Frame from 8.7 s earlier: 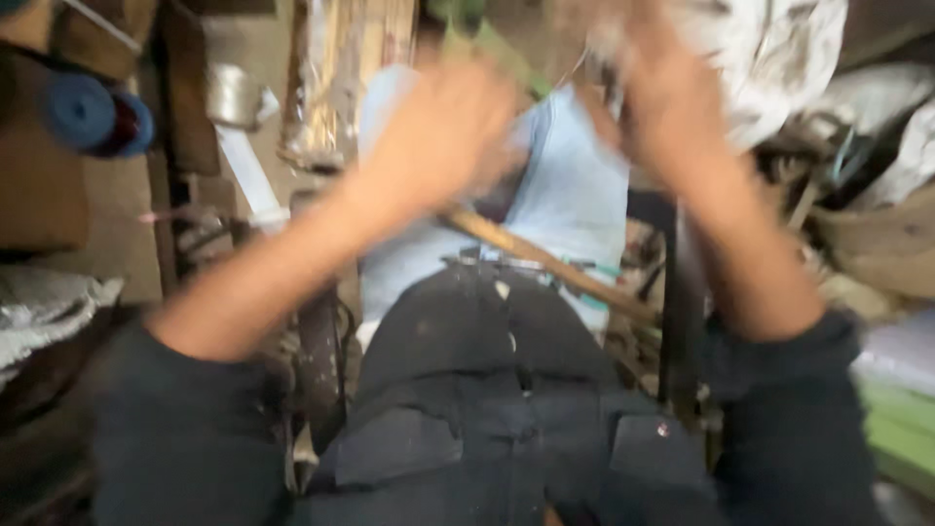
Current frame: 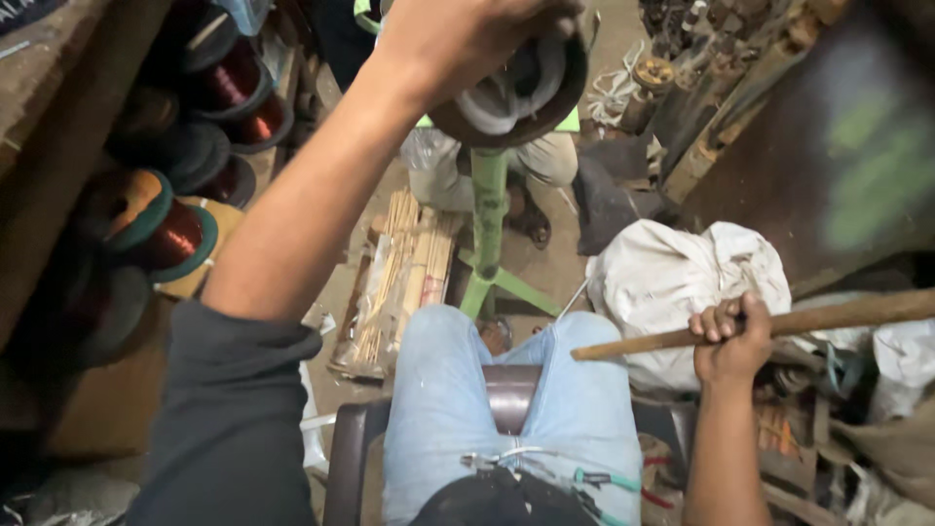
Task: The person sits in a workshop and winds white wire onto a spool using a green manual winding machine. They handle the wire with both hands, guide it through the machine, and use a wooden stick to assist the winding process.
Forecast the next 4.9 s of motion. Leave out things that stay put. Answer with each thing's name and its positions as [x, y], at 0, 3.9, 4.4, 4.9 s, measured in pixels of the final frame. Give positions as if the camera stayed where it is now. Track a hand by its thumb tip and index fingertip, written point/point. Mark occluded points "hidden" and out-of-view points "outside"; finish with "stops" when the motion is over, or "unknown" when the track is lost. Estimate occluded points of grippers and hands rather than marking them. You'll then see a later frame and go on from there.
wooden-handled hammer: [774, 324] hidden hidden [882, 348]
motor stator on green swivel stand: [508, 80] hidden hidden [490, 119]

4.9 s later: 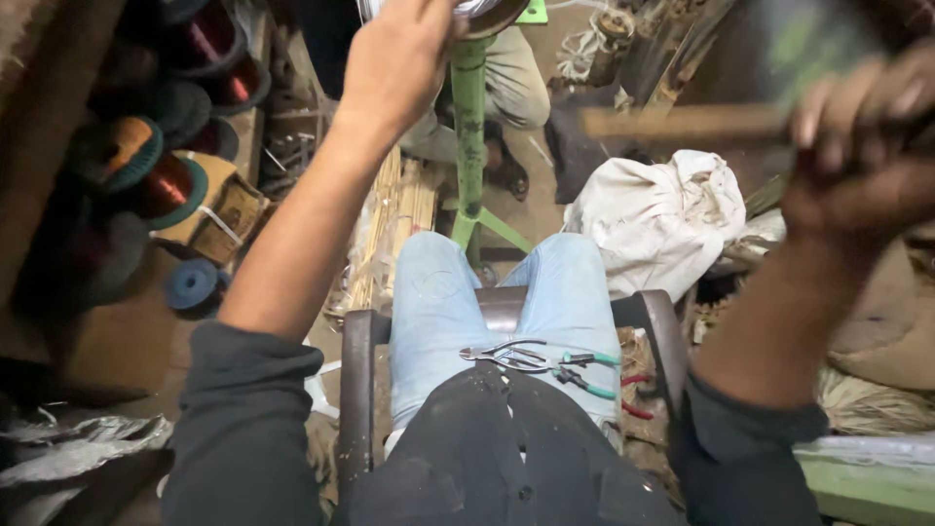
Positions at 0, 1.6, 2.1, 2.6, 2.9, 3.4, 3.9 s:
wooden-handled hammer: [774, 124] [494, 355] [508, 345] [521, 350] stops
motor stator on green swivel stand: [470, 12] hidden hidden outside outside outside outside
right hand: [902, 93]/[848, 126] [528, 372]/[518, 355] [540, 347]/[532, 327] [554, 315]/[549, 299] [584, 196]/[595, 162] [489, 45]/outside outside

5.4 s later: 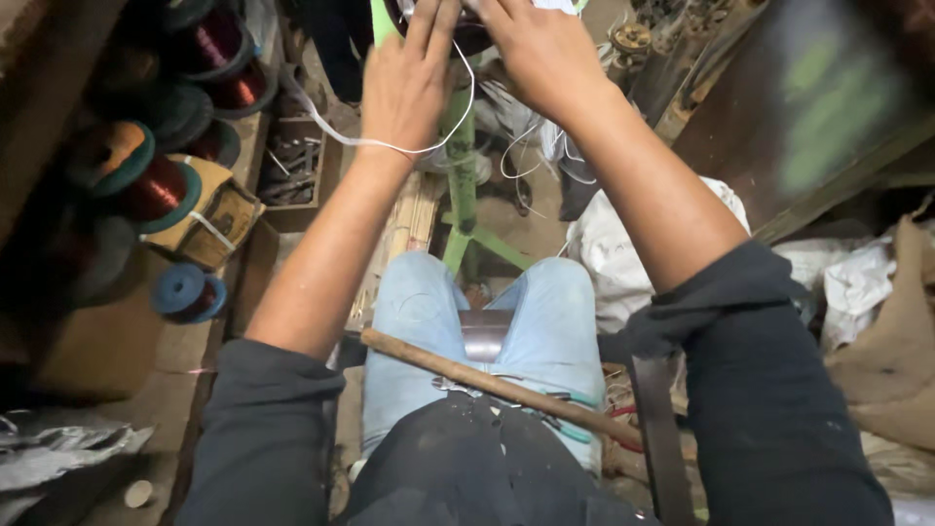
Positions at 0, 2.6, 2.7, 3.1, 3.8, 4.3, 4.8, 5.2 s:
motor stator on green swivel stand: [465, 18] hidden hidden hidden outside stops
thin slot wedge strip: hidden hidden hidden [497, 332] [490, 312] [480, 318] [472, 310] [413, 198]
thin slot wedge strip: hidden hidden hidden [512, 342] [538, 316] [539, 321] [509, 325] [572, 299]
right hand: [492, 40]/[477, 5] [546, 331]/[544, 322] [528, 334]/[527, 325] [501, 344]/[502, 332] [539, 321]/[537, 302] [526, 326]/[529, 321] [514, 337]/[519, 328] [554, 302]/[553, 296]

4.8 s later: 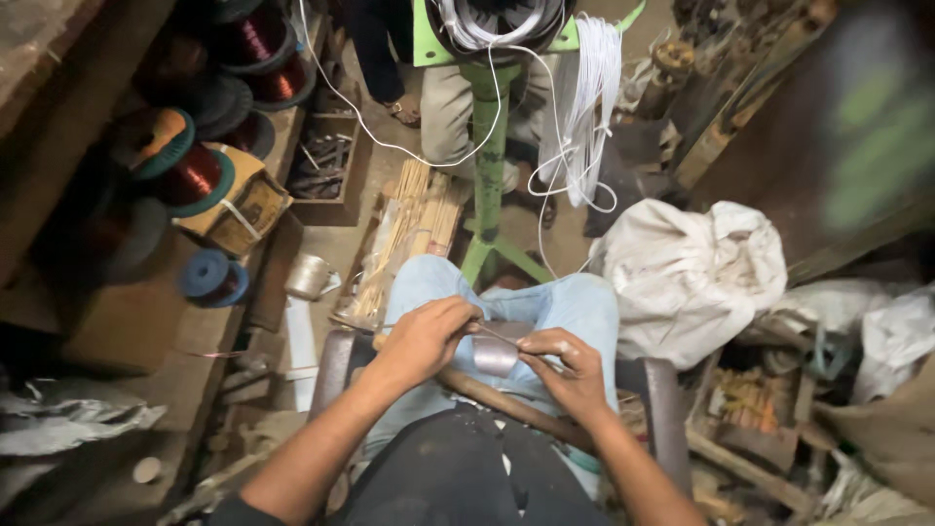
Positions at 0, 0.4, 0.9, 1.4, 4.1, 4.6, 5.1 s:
thin slot wedge strip: [482, 326] [431, 208] [345, 10] hidden hidden hidden hidden
thin slot wedge strip: [519, 345] [587, 323] [534, 334] [573, 167] hidden hidden [555, 3]
left hand: [470, 330]/[476, 316] [442, 119]/[472, 75] [439, 47]/[458, 24] [453, 62]/[470, 29] unknown
right hand: [524, 357]/[529, 349] [568, 325]/[567, 318] [540, 340]/[543, 332] [581, 196]/[603, 186] [494, 105]/[505, 60] [619, 186]/[630, 170] [588, 29]/[594, 33]

